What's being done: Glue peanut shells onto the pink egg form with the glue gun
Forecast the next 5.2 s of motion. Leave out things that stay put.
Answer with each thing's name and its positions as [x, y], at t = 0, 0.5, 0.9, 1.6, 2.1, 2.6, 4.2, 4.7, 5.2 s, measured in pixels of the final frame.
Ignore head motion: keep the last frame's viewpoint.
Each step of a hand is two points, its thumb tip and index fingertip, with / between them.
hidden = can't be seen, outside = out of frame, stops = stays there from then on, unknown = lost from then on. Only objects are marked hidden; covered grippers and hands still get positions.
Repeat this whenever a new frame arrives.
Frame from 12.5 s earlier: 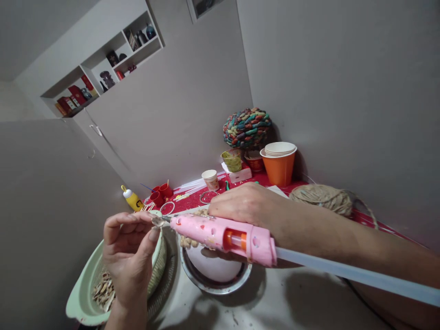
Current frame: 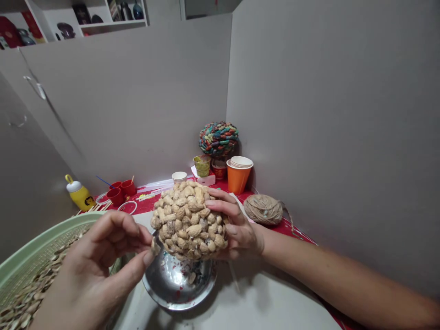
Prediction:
pink egg form covered in shells: [189, 223] [192, 224] [190, 226] [187, 233] [181, 237] [186, 244] [178, 242] [179, 239] [186, 253]
peanut shell piece: [154, 246] [164, 246] [167, 238] [161, 230] hidden hidden hidden hidden hidden
left hand: [154, 246]/[141, 239] [165, 243]/[161, 243] [165, 239]/[165, 245] [154, 231]/[157, 233] [157, 211]/[163, 203] [170, 224]/[172, 214] unknown
right hand: [211, 262]/[221, 238] [209, 260]/[218, 229] [206, 263]/[217, 224] [203, 269]/[212, 206] [202, 260]/[189, 197] [204, 249]/[200, 248] [196, 272]/[179, 244] [196, 254]/[184, 212] [208, 304]/[191, 263]

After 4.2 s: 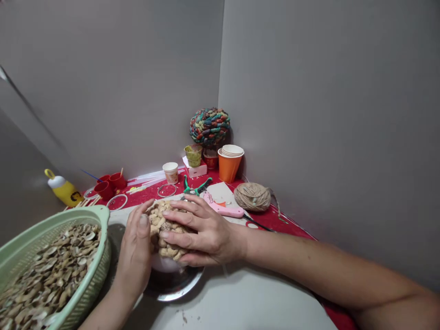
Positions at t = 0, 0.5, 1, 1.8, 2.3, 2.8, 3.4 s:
pink hot glue gun: [224, 209] [224, 209] [224, 209] [224, 209] [212, 211] [245, 135] [246, 58]
pink egg form covered in shells: [167, 236] [167, 232] [173, 245] [172, 240] stops
right hand: [183, 265]/[165, 238] [183, 248]/[169, 206] [191, 302]/[175, 260] [220, 203]/[227, 209] [217, 215]/[206, 196] [242, 154]/[228, 144] [207, 71]/[207, 97]

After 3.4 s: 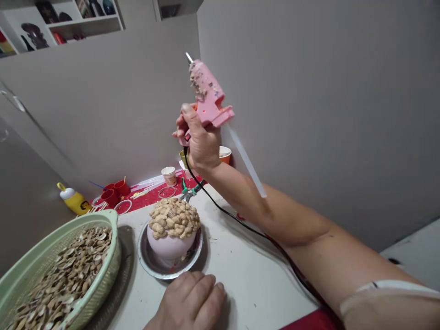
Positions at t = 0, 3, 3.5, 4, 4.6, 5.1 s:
pink hot glue gun: [206, 94] hidden hidden [202, 183] [188, 201] [181, 214]
peanut shell piece: hidden [71, 264] [76, 259] [80, 250] [166, 219] [172, 234]
left hand: [215, 306]/[223, 290] [82, 263]/[71, 265] [83, 255]/[79, 259] [87, 247]/[83, 248] [168, 224]/[163, 218] [169, 230]/[167, 215]

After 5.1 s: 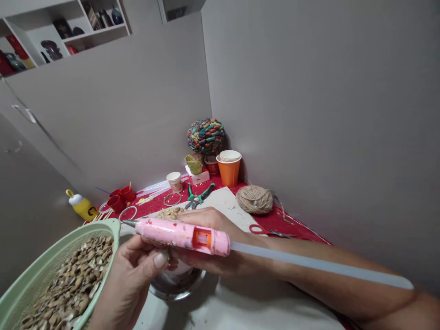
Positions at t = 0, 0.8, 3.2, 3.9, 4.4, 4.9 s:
pink hot glue gun: [180, 236] [175, 227] [183, 227] [181, 237] [180, 244] [204, 239]
peanut shell piece: [170, 259] [168, 268] [163, 252] [169, 261] [170, 265] [138, 245]
left hand: [167, 254]/[167, 233] [165, 266]/[160, 240] [159, 250]/[159, 238] [167, 260]/[169, 241] [170, 264]/[168, 245] [134, 246]/[128, 234]
right hand: [172, 261]/[181, 256] [173, 259]/[169, 268] [169, 254]/[166, 245] [178, 264]/[188, 255] [178, 264]/[199, 256] [182, 267]/[196, 252]

